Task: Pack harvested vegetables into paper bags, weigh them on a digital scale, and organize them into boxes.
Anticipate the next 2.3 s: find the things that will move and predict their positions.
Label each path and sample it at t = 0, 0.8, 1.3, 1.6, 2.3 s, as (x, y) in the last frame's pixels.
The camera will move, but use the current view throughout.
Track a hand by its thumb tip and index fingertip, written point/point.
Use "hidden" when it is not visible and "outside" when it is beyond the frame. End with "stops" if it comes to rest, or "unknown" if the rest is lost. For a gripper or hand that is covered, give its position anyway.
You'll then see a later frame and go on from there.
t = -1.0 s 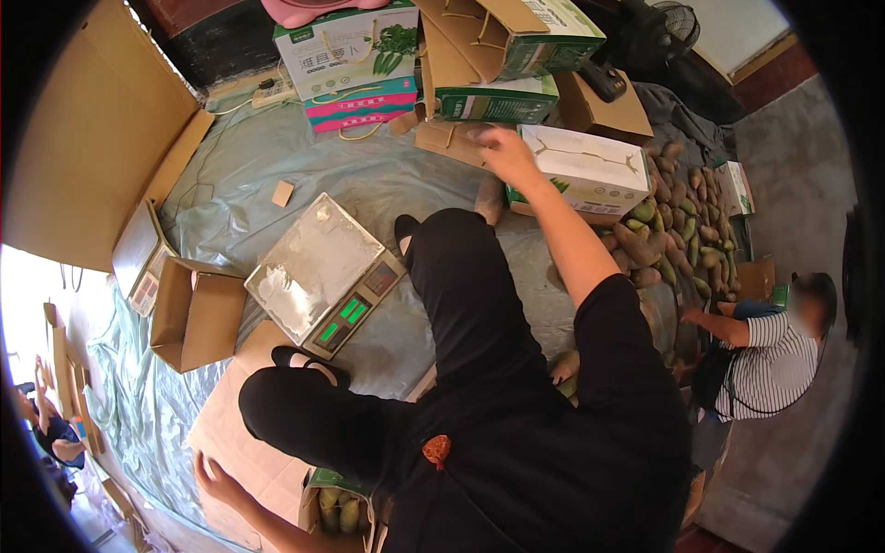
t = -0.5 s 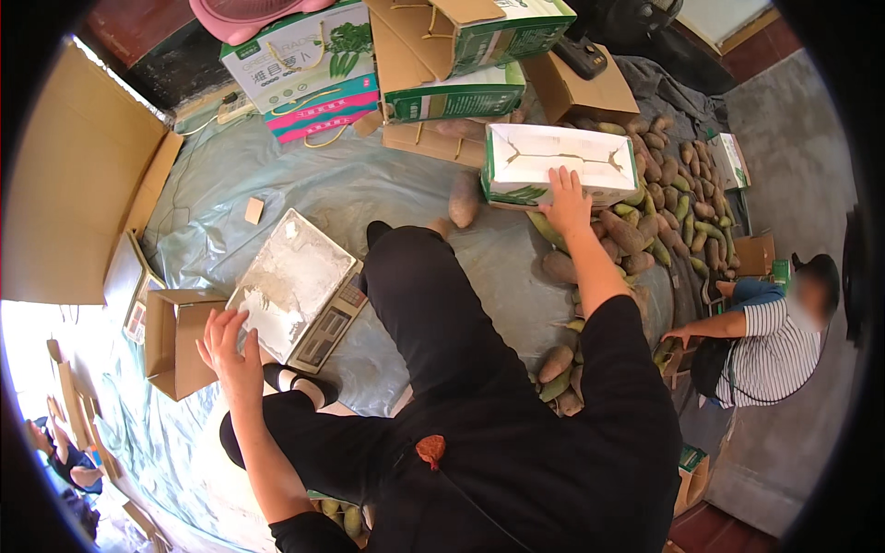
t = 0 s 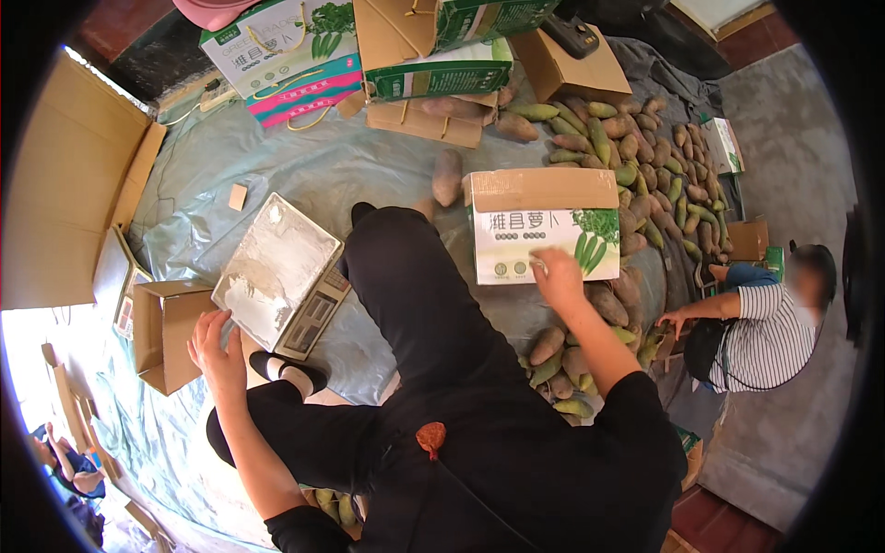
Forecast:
white and green cardboard gift box with rope handles: (543, 227) (544, 244) (508, 218) (385, 196) (222, 279)
left hand: (233, 333)/(227, 316) (239, 339)/(232, 323) (240, 338)/(233, 320) (232, 339)/(223, 323) (226, 340)/(205, 318)
right hand: (534, 267)/(535, 255) (545, 226)/(547, 202) (522, 239)/(526, 225) (418, 232)/(420, 215) (256, 308)/(248, 296)

